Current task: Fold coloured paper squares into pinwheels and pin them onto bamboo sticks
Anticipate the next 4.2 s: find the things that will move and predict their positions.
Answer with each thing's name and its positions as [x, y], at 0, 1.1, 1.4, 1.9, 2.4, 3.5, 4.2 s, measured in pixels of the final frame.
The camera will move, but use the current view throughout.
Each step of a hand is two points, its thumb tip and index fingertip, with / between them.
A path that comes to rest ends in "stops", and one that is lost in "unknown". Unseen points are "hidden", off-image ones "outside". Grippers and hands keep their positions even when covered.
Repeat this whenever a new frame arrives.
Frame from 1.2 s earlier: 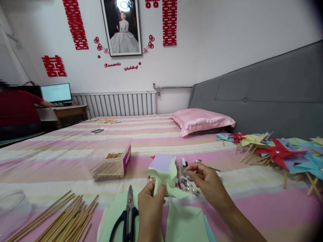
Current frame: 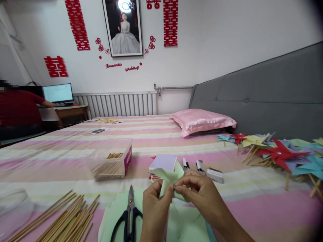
light green paper pinwheel: [170, 182] [170, 182] [171, 182] [173, 181] [175, 182] [176, 182] [178, 183]
right hand: [177, 186]/[175, 188] [178, 185]/[180, 187] [177, 185]/[182, 180] [176, 184]/[170, 172] [177, 183]/[169, 175] [176, 185]/[170, 176] [177, 183]/[171, 178]

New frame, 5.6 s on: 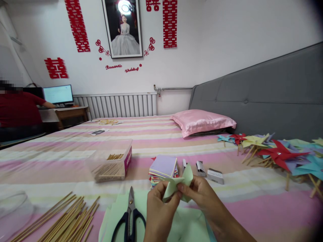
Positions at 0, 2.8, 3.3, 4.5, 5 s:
light green paper pinwheel: [178, 183] [189, 177] [185, 211] [175, 207] [175, 206]
bamboo stick: hidden [114, 187] [164, 192] [163, 201] [163, 200]
left hand: [181, 189]/[179, 189] [125, 182]/[124, 179] [168, 192]/[172, 189] [173, 203]/[177, 199] [173, 206]/[177, 198]
right hand: [177, 185]/[174, 181] [188, 174]/[185, 172] [189, 197]/[186, 199] [184, 203]/[186, 202] [184, 200]/[186, 199]

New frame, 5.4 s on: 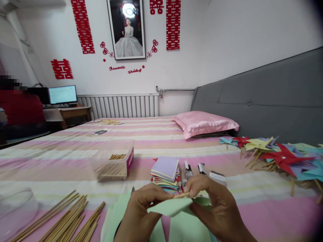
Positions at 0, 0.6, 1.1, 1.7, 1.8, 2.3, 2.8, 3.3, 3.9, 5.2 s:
light green paper pinwheel: [177, 205] [180, 201] [192, 177] [176, 167] [176, 167] [182, 170] [184, 169] [192, 174] [183, 169] [186, 172]
small silver pin: hidden hidden hidden [175, 165] [175, 166] [181, 169] [184, 169] [184, 169] [183, 168] [187, 172]
bamboo stick: [173, 198] [172, 196] [171, 195] [173, 199] [173, 199] [176, 202] [178, 201] [184, 204] [179, 201] [181, 203]
left hand: [173, 204]/[179, 201] [176, 203]/[181, 206] [172, 198]/[179, 194] [175, 204]/[177, 206] [176, 204]/[177, 206] [179, 212]/[182, 210] [181, 211]/[183, 210] [184, 219]/[188, 218] [182, 210]/[182, 209] [185, 216]/[184, 216]
right hand: [187, 199]/[191, 197] [189, 196]/[192, 193] [193, 176]/[195, 170] [204, 164]/[199, 164] [197, 170]/[192, 168] [190, 176]/[194, 188] [195, 172]/[187, 168] [194, 172]/[189, 170] [192, 174]/[186, 165] [199, 168]/[200, 172]

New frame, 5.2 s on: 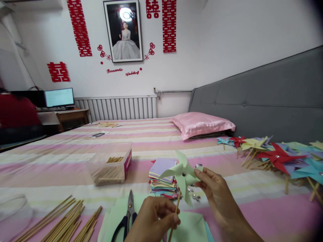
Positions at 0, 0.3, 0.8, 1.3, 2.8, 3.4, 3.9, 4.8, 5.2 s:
light green paper pinwheel: [183, 174] [184, 176] [187, 178] [190, 179] [189, 176] [190, 174] [189, 175] [189, 181] [192, 181]
bamboo stick: [177, 205] [178, 206] [178, 206] [177, 204] [173, 199] [175, 199] [174, 199] [177, 200] [178, 200]
left hand: [181, 219]/[180, 218] [180, 221]/[181, 222] [178, 217]/[180, 218] [177, 213]/[179, 214] [172, 207]/[172, 208] [172, 208]/[173, 210] stops
right hand: [195, 170]/[195, 174] [196, 169]/[197, 174] [194, 171]/[186, 170] [196, 175]/[192, 169] [214, 165]/[207, 157] [194, 173]/[199, 159] [198, 170]/[203, 166] [195, 171]/[194, 174] [198, 170]/[197, 172]

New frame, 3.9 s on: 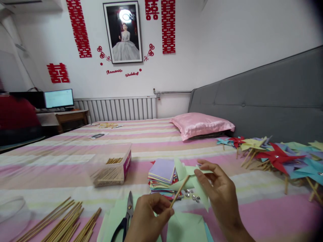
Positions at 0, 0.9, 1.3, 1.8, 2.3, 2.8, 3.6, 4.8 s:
light green paper pinwheel: [188, 176] [189, 182] [192, 182] [191, 181] [190, 178] [193, 177] [194, 179] [176, 167]
bamboo stick: [174, 200] [176, 201] [177, 201] [176, 199] [176, 198] [175, 196] [174, 194] [168, 197]
left hand: [172, 209]/[173, 211] [172, 212]/[173, 213] [172, 211]/[174, 211] [172, 209]/[174, 210] [172, 208]/[173, 209] [172, 207]/[174, 208] [169, 201]/[172, 203] [172, 201]/[173, 205]
right hand: [197, 170]/[202, 167] [194, 172]/[194, 175] [197, 171]/[197, 173] [198, 170]/[199, 173] [198, 171]/[200, 174] [199, 173]/[202, 177] [222, 165]/[199, 161] unknown

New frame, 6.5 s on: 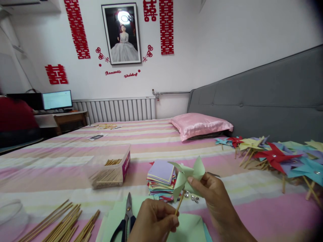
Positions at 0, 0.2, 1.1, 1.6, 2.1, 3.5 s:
light green paper pinwheel: [187, 176] [184, 174] [174, 167] [185, 159] [178, 155] [173, 151]
small silver pin: hidden hidden [174, 166] [184, 158] [177, 154] [172, 150]
bamboo stick: [178, 206] [177, 206] [170, 201] [177, 193] [174, 189] [172, 185]
left hand: [178, 220]/[181, 227] [180, 216]/[180, 218] [177, 204]/[177, 205] [177, 218]/[178, 217] [176, 211]/[177, 212] [175, 208]/[177, 208]
right hand: [189, 175]/[186, 172] [188, 174]/[183, 168] [171, 192]/[166, 193] [178, 182]/[173, 179] [174, 187]/[169, 186] [171, 197]/[168, 197]

